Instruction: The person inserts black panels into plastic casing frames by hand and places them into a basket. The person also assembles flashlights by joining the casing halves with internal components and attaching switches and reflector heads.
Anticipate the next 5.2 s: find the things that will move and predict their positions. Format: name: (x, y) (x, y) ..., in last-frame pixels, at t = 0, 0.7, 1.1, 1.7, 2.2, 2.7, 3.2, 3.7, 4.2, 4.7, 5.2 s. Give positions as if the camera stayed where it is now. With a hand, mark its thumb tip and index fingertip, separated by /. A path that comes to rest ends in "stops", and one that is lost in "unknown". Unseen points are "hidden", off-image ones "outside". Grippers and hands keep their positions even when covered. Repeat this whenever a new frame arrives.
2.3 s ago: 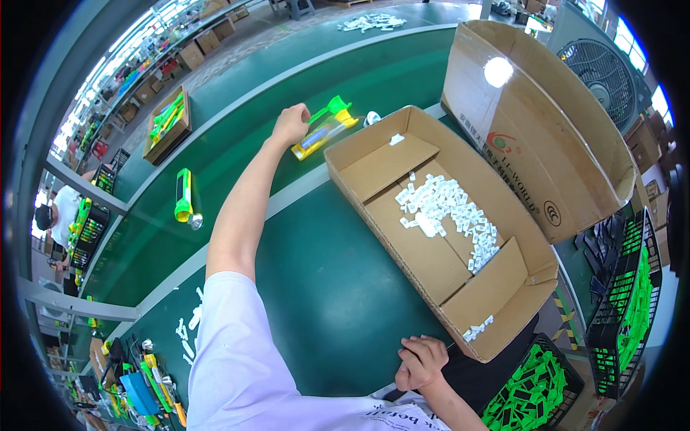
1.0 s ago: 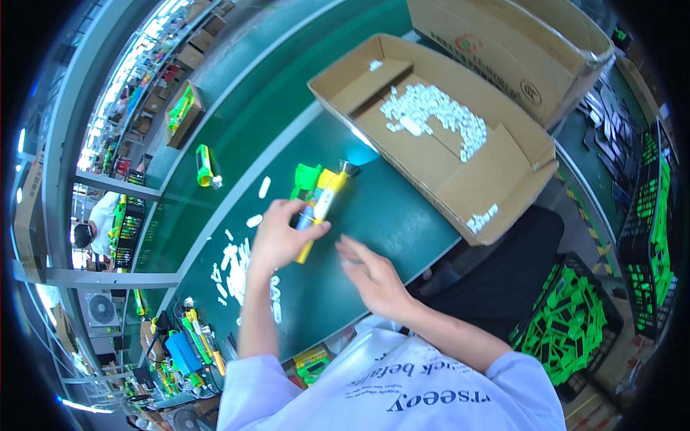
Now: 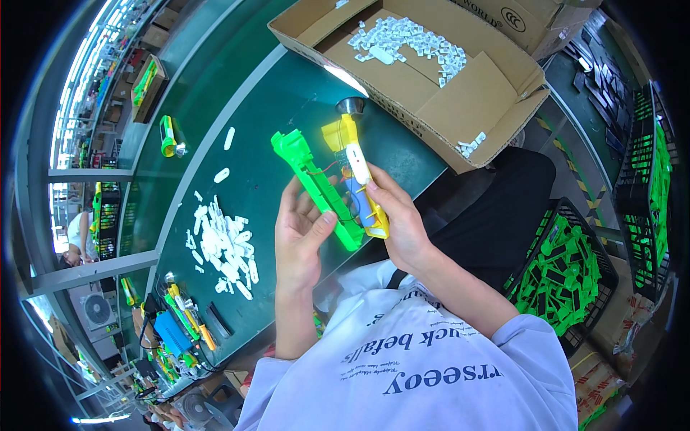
green and yellow flashlight: (341, 183) (357, 178) (355, 187) (368, 180) (391, 181) (390, 180) (387, 187) (400, 190) (403, 190) (412, 187) (404, 190)
white oblong cover: (229, 138) (229, 138) (229, 138) (229, 138) (229, 138) (262, 141) (293, 177) (310, 180) (369, 194) (389, 184) (384, 188)
left hand: (337, 211)/(313, 172) (375, 216)/(333, 169) (358, 209)/(335, 178) (379, 210)/(361, 203) (263, 168)/(261, 164) (252, 142)/(252, 140) (295, 186)/(296, 165) (305, 191)/(312, 170) (372, 203)/(365, 176) (387, 193)/(386, 176) (396, 188)/(390, 177)
right hand: (371, 179)/(351, 167) (376, 186)/(359, 166) (365, 207)/(355, 167) (365, 212)/(371, 168) (376, 215)/(381, 178) (375, 212)/(381, 176) (374, 220)/(379, 180) (381, 228)/(386, 188) (377, 228)/(382, 180) (388, 223)/(391, 172) (387, 227)/(391, 178)

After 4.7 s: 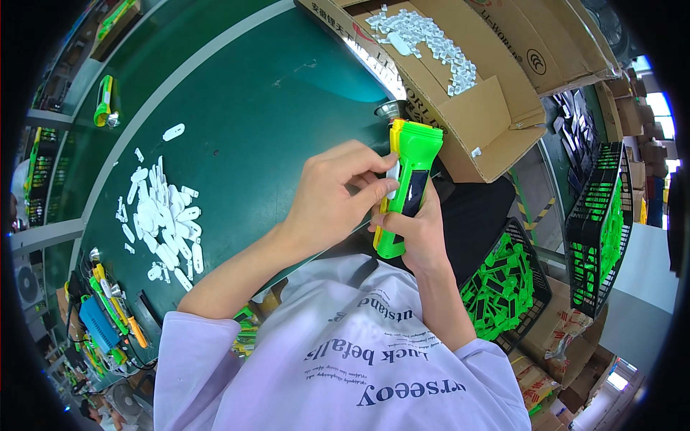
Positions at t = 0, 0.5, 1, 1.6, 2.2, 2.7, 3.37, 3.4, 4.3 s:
green and yellow flashlight: (405, 185) (398, 187) (392, 174) (385, 185) (376, 185) (440, 234) (518, 243) (517, 242) (497, 230)
white oblong cover: (392, 179) (385, 181) (381, 191) hidden hidden hidden hidden hidden hidden
small white switch: hidden hidden hidden hidden hidden hidden (435, 61) (445, 57) (505, 224)
left hand: (386, 187)/(389, 170) (398, 184)/(391, 170) (393, 170)/(379, 171) (406, 182)/(390, 161) (399, 190)/(381, 155) (472, 147)/(442, 146) (433, 63)/(433, 56) (442, 65)/(442, 58) (492, 227)/(510, 216)
right hand: (377, 220)/(386, 165) (375, 224)/(385, 171) (357, 216)/(386, 192) (363, 217)/(390, 187) (348, 230)/(375, 196) (427, 278)/(409, 259) (520, 267)/(496, 252) (519, 266)/(495, 251) (489, 270)/(463, 243)

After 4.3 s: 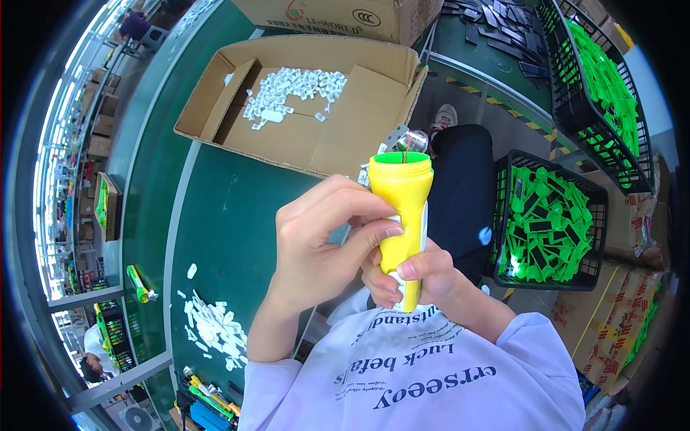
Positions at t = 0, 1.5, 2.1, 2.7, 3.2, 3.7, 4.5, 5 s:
green and yellow flashlight: (402, 226) (386, 184) (395, 186) (397, 189) (393, 189) (355, 232) (144, 214) (136, 235)
left hand: (387, 231)/(385, 215) (374, 200)/(361, 155) (381, 203)/(371, 156) (383, 203)/(375, 157) (379, 214)/(366, 157) (319, 281)/(302, 242) (150, 214)/(149, 231) (127, 201)/(129, 216)
right hand: (406, 272)/(372, 259) (384, 213)/(392, 173) (390, 214)/(401, 175) (389, 216)/(402, 178) (385, 221)/(393, 177) (361, 227)/(371, 186) (312, 246)/(314, 244) (308, 253)/(313, 247)

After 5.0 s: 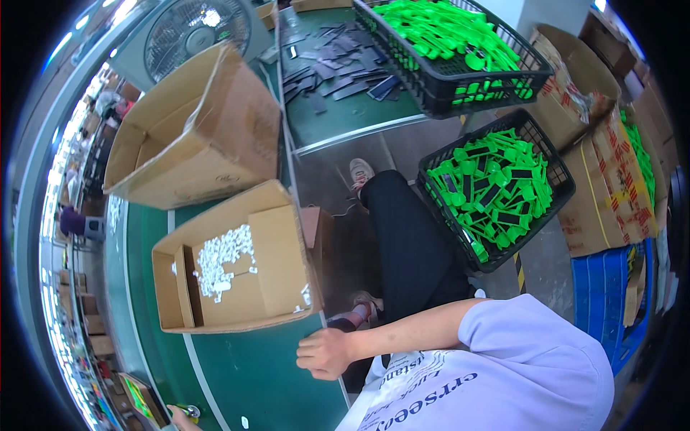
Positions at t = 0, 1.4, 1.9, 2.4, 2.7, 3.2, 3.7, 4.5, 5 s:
green and yellow flashlight: (183, 412) (189, 426) stops
green casing frame: hidden (421, 46) (384, 211) (394, 209) (386, 201) (375, 206) (368, 211) (402, 207) (398, 214)
black panel: hidden hidden hidden (340, 85) (346, 118) (358, 211) (354, 216) (390, 215) (387, 223)
left hand: (159, 389)/(168, 399) (409, 252)/(397, 235) (366, 238)/(377, 238) (372, 238)/(382, 240) (366, 236)/(373, 237) (349, 236)/(360, 239) (344, 241)/(350, 242) (367, 238)/(370, 244) (374, 240)/(366, 257)
right hand: (313, 367)/(313, 362) (442, 19)/(430, 24) (351, 94)/(350, 88) (356, 94)/(353, 82) (340, 112)/(339, 103) (359, 203)/(364, 181) (355, 208)/(362, 188) (401, 198)/(409, 186) (402, 209)/(410, 197)

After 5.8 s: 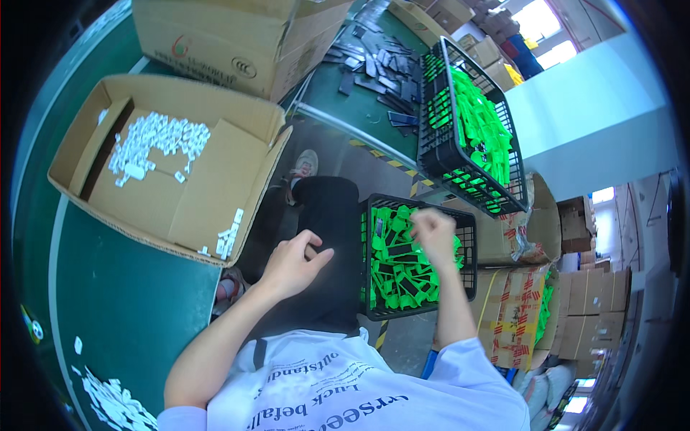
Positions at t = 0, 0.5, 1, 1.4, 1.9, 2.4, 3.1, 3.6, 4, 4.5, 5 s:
green casing frame: hidden (468, 142) (494, 101) (345, 224) (335, 231) (327, 208) (318, 209) (315, 210) (321, 211) (336, 224) (335, 229)
black panel: hidden (406, 120) (406, 120) (406, 120) (405, 121) (369, 157) (328, 203) (321, 203) (326, 206) (341, 223) (338, 229)
left hand: (330, 253)/(316, 246) (324, 261)/(314, 252) (327, 239)/(321, 235) (315, 226)/(312, 228) (316, 229)/(312, 234) (303, 215)/(307, 221) (299, 217)/(302, 223) (294, 216)/(297, 222) (292, 216)/(296, 221) (303, 221)/(305, 226) (319, 235)/(302, 241)
right hand: (415, 216)/(413, 223) (452, 144)/(456, 129) (479, 117)/(491, 111) (376, 235)/(380, 226) (405, 126)/(404, 119) (376, 146)/(387, 134) (335, 195)/(354, 183) (327, 196)/(345, 183) (339, 196)/(354, 185) (369, 204)/(385, 195) (360, 224)/(379, 221)

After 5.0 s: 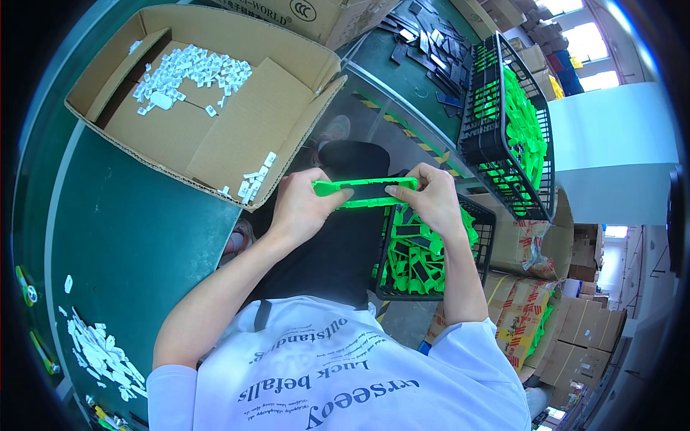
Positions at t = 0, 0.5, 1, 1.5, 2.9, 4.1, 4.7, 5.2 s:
green casing frame: (364, 193) (404, 194) hidden hidden hidden hidden hidden hidden
black panel: (371, 192) (411, 200) hidden hidden hidden hidden hidden hidden
green casing frame: hidden hidden hidden (519, 155) (374, 193) (360, 193) (350, 181) (347, 183)
black panel: hidden hidden hidden hidden (454, 100) (445, 103) (400, 144) (407, 149)
left hand: (347, 196)/(328, 200) (357, 192)/(332, 173) (350, 219)/(339, 211) (345, 220)/(335, 211) (346, 199)/(352, 190) (334, 193)/(342, 187) (324, 177)/(333, 180) (325, 180)/(333, 181)
right hand: (391, 192)/(410, 194) (422, 215)/(425, 222) (529, 164)/(523, 174) (505, 168)/(511, 154) (418, 119)/(417, 104) (448, 110)/(451, 103) (411, 132)/(396, 150) (414, 155)/(408, 166)

